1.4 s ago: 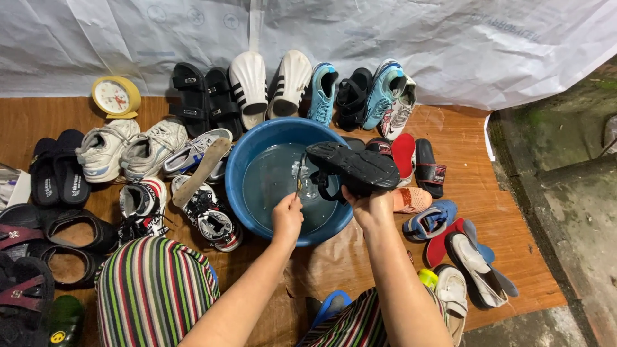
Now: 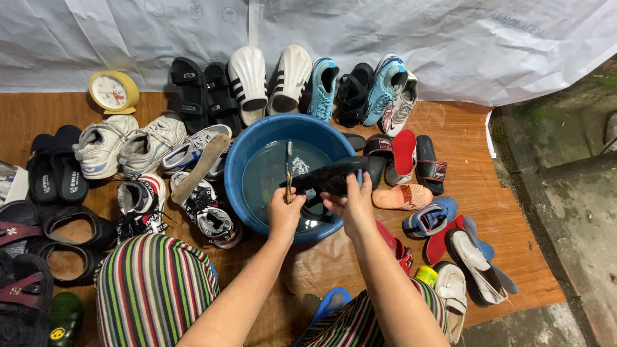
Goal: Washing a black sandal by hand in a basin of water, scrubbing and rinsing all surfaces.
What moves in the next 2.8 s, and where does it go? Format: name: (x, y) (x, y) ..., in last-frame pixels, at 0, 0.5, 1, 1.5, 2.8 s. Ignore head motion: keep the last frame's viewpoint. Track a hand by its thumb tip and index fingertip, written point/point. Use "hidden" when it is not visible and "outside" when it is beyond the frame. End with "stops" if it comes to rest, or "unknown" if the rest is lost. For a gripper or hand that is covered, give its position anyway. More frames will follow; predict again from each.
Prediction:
black strap sandal: (330, 179) (324, 181) (368, 170) (356, 172) (340, 170)
toothbrush: (289, 170) (283, 163) (284, 180) hidden (313, 167)
left hand: (305, 196)/(296, 193) (300, 191)/(290, 185) (274, 199)/(273, 200) (262, 171)/(263, 177) (291, 176)/(302, 162)
right hand: (352, 173)/(367, 173) (327, 196)/(332, 194) (360, 179)/(364, 184) (355, 183)/(357, 184) (341, 174)/(340, 185)

